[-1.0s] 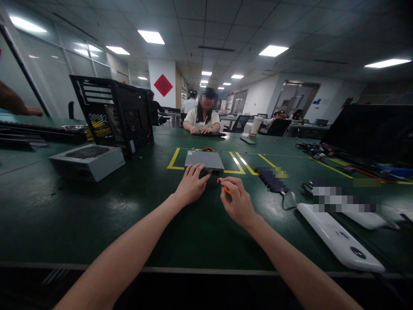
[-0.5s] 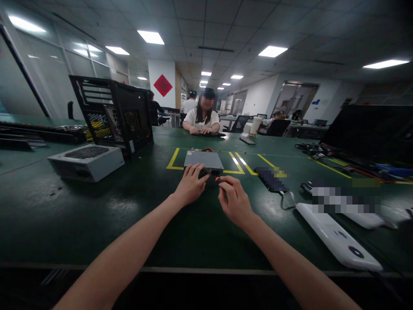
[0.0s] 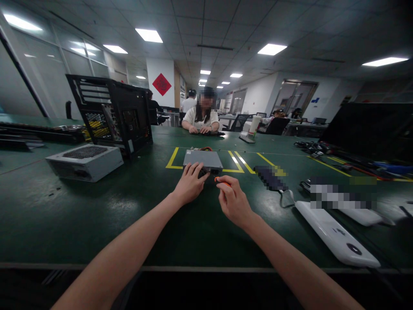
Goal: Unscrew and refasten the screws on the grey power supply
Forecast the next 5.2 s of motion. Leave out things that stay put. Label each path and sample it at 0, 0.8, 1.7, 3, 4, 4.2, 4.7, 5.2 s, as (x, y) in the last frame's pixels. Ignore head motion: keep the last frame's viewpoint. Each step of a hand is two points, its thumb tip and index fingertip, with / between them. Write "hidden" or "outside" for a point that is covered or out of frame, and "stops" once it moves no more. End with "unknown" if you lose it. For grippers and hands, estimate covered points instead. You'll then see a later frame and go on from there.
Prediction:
orange and black screwdriver: (217, 182) (217, 180) (252, 198) (236, 234) (235, 234) (237, 234) (228, 231) (225, 229)
left hand: (202, 182)/(210, 174) (202, 182)/(210, 174) (199, 191)/(199, 190) (205, 183)/(209, 188) (207, 184)/(210, 191) (208, 184)/(209, 191) (206, 182)/(207, 187) (206, 183)/(208, 187)
right hand: (222, 191)/(214, 185) (221, 193)/(213, 185) (248, 203)/(259, 198) (237, 243)/(239, 251) (235, 244)/(237, 252) (238, 244)/(241, 252) (230, 243)/(228, 243) (228, 244)/(224, 242)

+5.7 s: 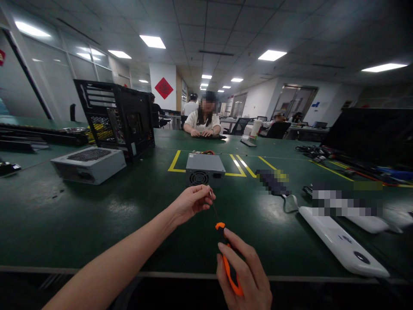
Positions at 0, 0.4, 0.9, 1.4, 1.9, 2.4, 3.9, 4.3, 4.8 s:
orange and black screwdriver: (224, 240) (228, 242) (228, 240) (229, 241) (241, 211) (235, 199) (232, 197) (234, 198) (236, 199)
small screw: (209, 190) (211, 190) (212, 191) (212, 191) (225, 180) (223, 178) (225, 178) hidden hidden
left hand: (211, 188)/(212, 194) (211, 187)/(214, 191) (213, 188)/(212, 195) (213, 189)/(213, 195) (210, 190)/(215, 195) (217, 199)/(220, 202) (208, 189)/(215, 183) (208, 192)/(217, 185) (207, 187)/(214, 173)
right hand: (227, 253)/(221, 246) (230, 256)/(224, 248) (230, 256)/(224, 247) (231, 256)/(225, 247) (243, 223)/(236, 215) (236, 207)/(231, 201) (230, 204)/(229, 203) (231, 205)/(233, 203) (233, 206)/(234, 202)

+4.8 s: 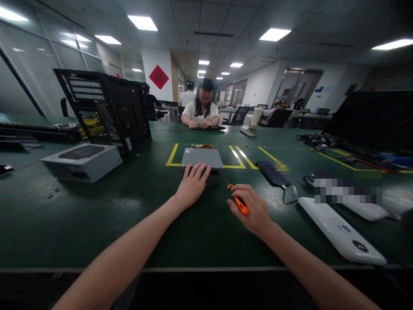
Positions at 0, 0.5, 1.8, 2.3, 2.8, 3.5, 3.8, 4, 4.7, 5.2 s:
left hand: (205, 182)/(211, 167) (205, 181)/(212, 167) (206, 182)/(212, 167) (205, 183)/(213, 167) (207, 183)/(213, 167) (207, 185)/(218, 176) (210, 187)/(221, 178) stops

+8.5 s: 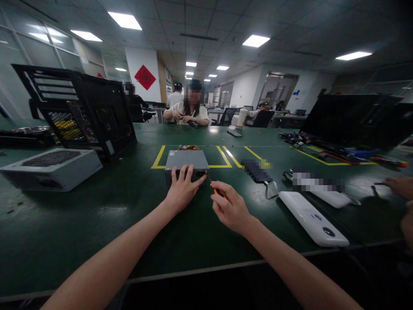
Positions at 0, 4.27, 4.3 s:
grey power supply: (187, 164) (173, 232) (178, 229)
orange and black screwdriver: (216, 189) (235, 265) (239, 263)
right hand: (216, 201)/(209, 199) (205, 224)/(202, 205) (209, 221)/(205, 204)

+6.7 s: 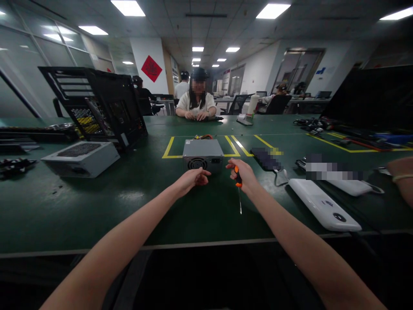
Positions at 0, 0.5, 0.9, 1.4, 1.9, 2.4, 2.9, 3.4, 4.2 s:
orange and black screwdriver: (239, 183) (241, 180) (242, 180) (242, 179) (243, 179) (244, 178) (245, 178) stops
small screw: hidden hidden (193, 194) hidden hidden hidden hidden hidden (194, 173)
left hand: (203, 167)/(210, 174) (193, 166)/(199, 165) (191, 191)/(195, 190) (194, 194)/(194, 195) (192, 186)/(191, 186) (195, 185)/(192, 186) (194, 181)/(192, 183) (197, 186)/(198, 186) (195, 172)/(194, 174)
right hand: (231, 159)/(231, 161) (236, 157)/(234, 160) (237, 156)/(235, 160) (238, 156)/(235, 160) (238, 156)/(236, 159) (240, 154)/(240, 159) (243, 155)/(244, 158) (248, 153)/(247, 157) (253, 151)/(253, 159)

